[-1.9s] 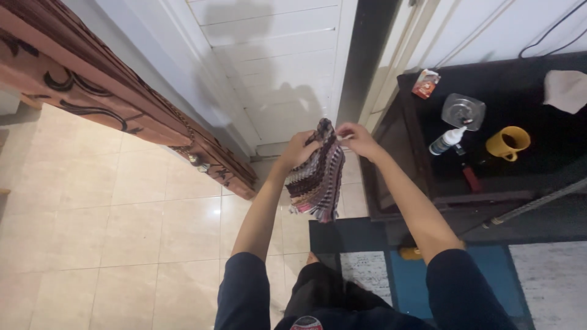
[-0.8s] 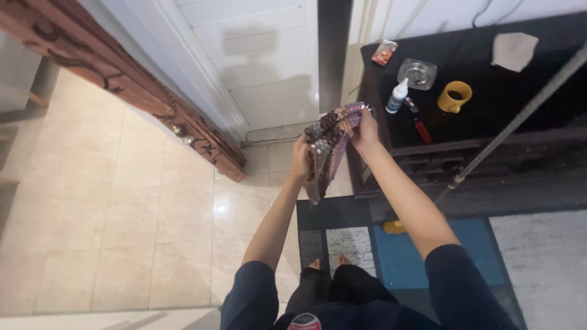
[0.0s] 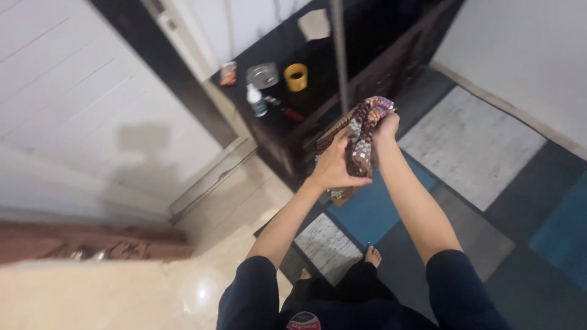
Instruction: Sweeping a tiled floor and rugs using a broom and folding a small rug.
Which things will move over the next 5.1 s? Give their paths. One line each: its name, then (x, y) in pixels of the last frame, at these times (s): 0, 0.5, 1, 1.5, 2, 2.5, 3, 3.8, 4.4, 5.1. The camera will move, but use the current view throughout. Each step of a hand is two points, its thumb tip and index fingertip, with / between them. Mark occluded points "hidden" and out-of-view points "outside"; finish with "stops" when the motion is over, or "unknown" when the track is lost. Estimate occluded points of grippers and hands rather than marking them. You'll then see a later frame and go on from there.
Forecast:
small striped woven rug: (358, 142) (436, 106) (436, 50) (387, 23) (371, 42) (382, 26) stops
broom with metal handle and yellow head: (343, 87) (343, 87) (343, 87) (343, 87) (343, 87) (343, 87) (355, 84) (527, 31) outside (521, 1)
left hand: (370, 183)/(354, 131) (446, 119)/(433, 82) (419, 46)/(413, 30) (368, 19)/(364, 19) (343, 33)/(332, 30) (355, 30)/(348, 22) (368, 83)/(353, 80) (538, 30)/(524, 47) outside outside
right hand: (381, 104)/(374, 98) (469, 76)/(468, 67) (477, 20)/(479, 15) outside (370, 15)/(372, 3) (333, 13)/(333, 13) (341, 37)/(352, 49) outside outside outside

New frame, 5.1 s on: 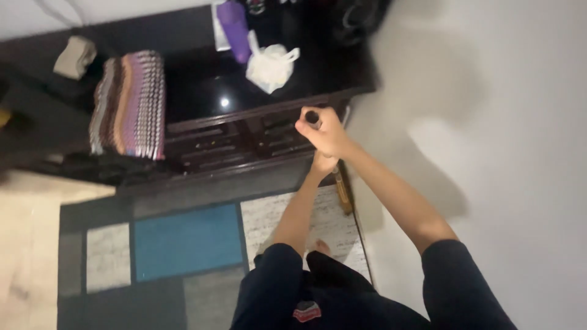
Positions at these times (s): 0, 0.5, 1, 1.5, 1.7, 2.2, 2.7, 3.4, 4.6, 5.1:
broom with metal handle and yellow head: (332, 163) (292, 142) (327, 153) (258, 157) (261, 162) (314, 161) (257, 156) (286, 160) (194, 167) (192, 166)
left hand: (342, 144)/(340, 132) (297, 146)/(290, 155) (345, 147)/(340, 135) (264, 163)/(260, 164) (262, 164)/(258, 165) (332, 152)/(331, 139) (266, 163)/(263, 158) (292, 165)/(286, 167) (199, 172)/(199, 170) (199, 168)/(200, 169)
right hand: (297, 123)/(306, 128) (334, 95)/(308, 106) (289, 129)/(308, 133) (247, 134)/(264, 135) (278, 116)/(293, 126) (262, 139)/(281, 144) (225, 136)/(247, 140) (294, 117)/(315, 130) (140, 140)/(170, 143) (116, 156)/(141, 154)

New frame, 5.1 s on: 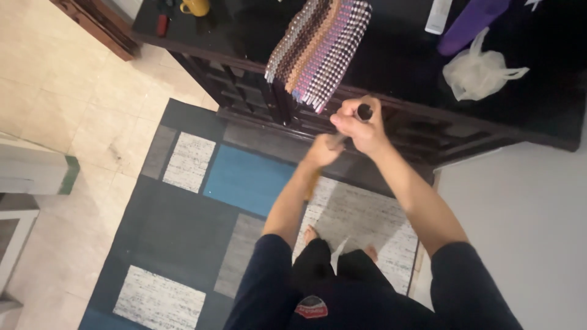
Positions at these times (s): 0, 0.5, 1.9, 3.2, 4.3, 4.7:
broom with metal handle and yellow head: (336, 141) (323, 151) (390, 270) (421, 287) (370, 226) (292, 227)
left hand: (341, 146)/(338, 146) (317, 152)/(315, 147) (372, 243)/(371, 238) (402, 262)/(393, 254) (362, 218)/(358, 210) (298, 204)/(294, 200)
right hand: (335, 118)/(356, 128) (358, 136)/(378, 148) (470, 313)/outside outside (400, 224)/(409, 246) (318, 246)/(329, 248)

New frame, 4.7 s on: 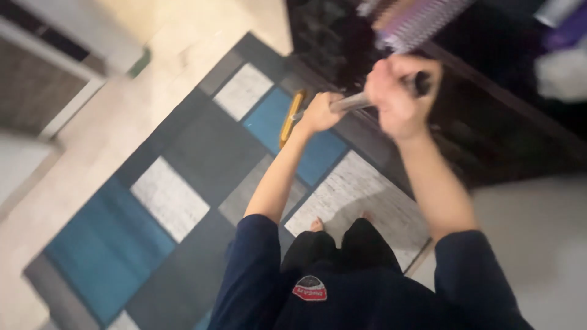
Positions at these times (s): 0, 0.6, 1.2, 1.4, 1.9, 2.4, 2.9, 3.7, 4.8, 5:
broom with metal handle and yellow head: (343, 105) (263, 154) (372, 288) (422, 293) (399, 243) (410, 225) (386, 255) (357, 201) outside (336, 329)
left hand: (347, 111)/(343, 108) (266, 146)/(267, 154) (340, 267)/(344, 270) (384, 274)/(386, 275) (367, 233)/(367, 233) (417, 256)/(405, 236) (364, 249)/(366, 250) (371, 231)/(361, 215) (340, 321)/(346, 321) (321, 300)/(323, 301)
right hand: (384, 70)/(389, 83) (213, 90)/(247, 91) outside/(354, 298) outside/(415, 302) (437, 268)/(421, 239) (472, 267)/(447, 237) (388, 256)/(384, 236) (399, 236)/(376, 211) outside outside

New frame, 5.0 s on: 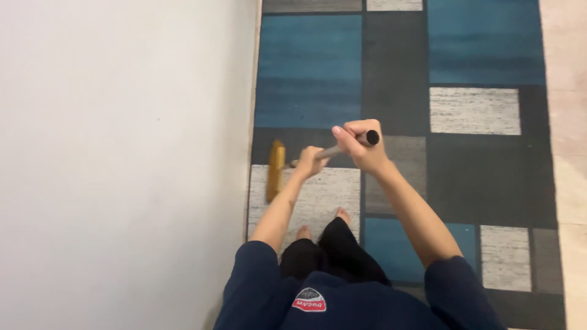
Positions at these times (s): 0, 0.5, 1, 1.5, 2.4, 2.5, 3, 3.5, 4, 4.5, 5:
broom with metal handle and yellow head: (326, 153) (371, 140) (345, 142) (416, 131) (359, 80) (360, 59) (329, 44) (372, 45) (413, 12) (373, 50) (430, 27)
left hand: (331, 156)/(329, 156) (372, 141)/(368, 145) (342, 144)/(338, 145) (408, 114)/(412, 117) (391, 80)/(385, 84) (455, 32)/(446, 37) (327, 67)/(327, 66) (382, 64)/(384, 65) (410, 44)/(411, 43) (364, 67)/(363, 68) (430, 53)/(427, 57)
right hand: (335, 128)/(356, 148) (373, 124)/(394, 143) (369, 124)/(386, 137) (383, 117)/(415, 125) (346, 68)/(376, 70) (347, 51)/(376, 55) outside/(377, 8) (362, 2)/(387, 13) outside (410, 9)/(421, 22) outside

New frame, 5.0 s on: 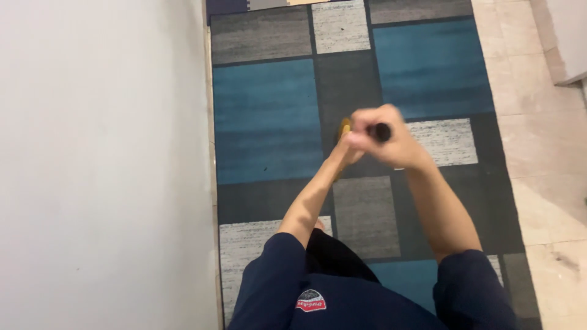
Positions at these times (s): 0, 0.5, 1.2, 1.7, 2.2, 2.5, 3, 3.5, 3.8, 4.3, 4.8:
broom with metal handle and yellow head: (356, 139) (285, 213) (391, 243) (407, 249) (277, 177) (241, 146) (315, 102) (324, 49) (252, 56) (274, 22) outside
left hand: (368, 139)/(366, 142) (285, 194)/(279, 201) (399, 225)/(400, 221) (399, 217)/(394, 217) (282, 165)/(276, 169) (250, 148)/(245, 147) (327, 110)/(331, 107) (333, 68)/(331, 69) (259, 72)/(255, 76) (304, 34)/(301, 37) (279, 8)/(274, 10)
right hand: (347, 138)/(369, 142) (314, 205)/(333, 221) (414, 286)/(443, 291) (442, 290)/(470, 296) (282, 178)/(308, 187) (239, 145)/(264, 142) (299, 78)/(325, 83) outside/(347, 4) (262, 18)/(281, 22) outside outside

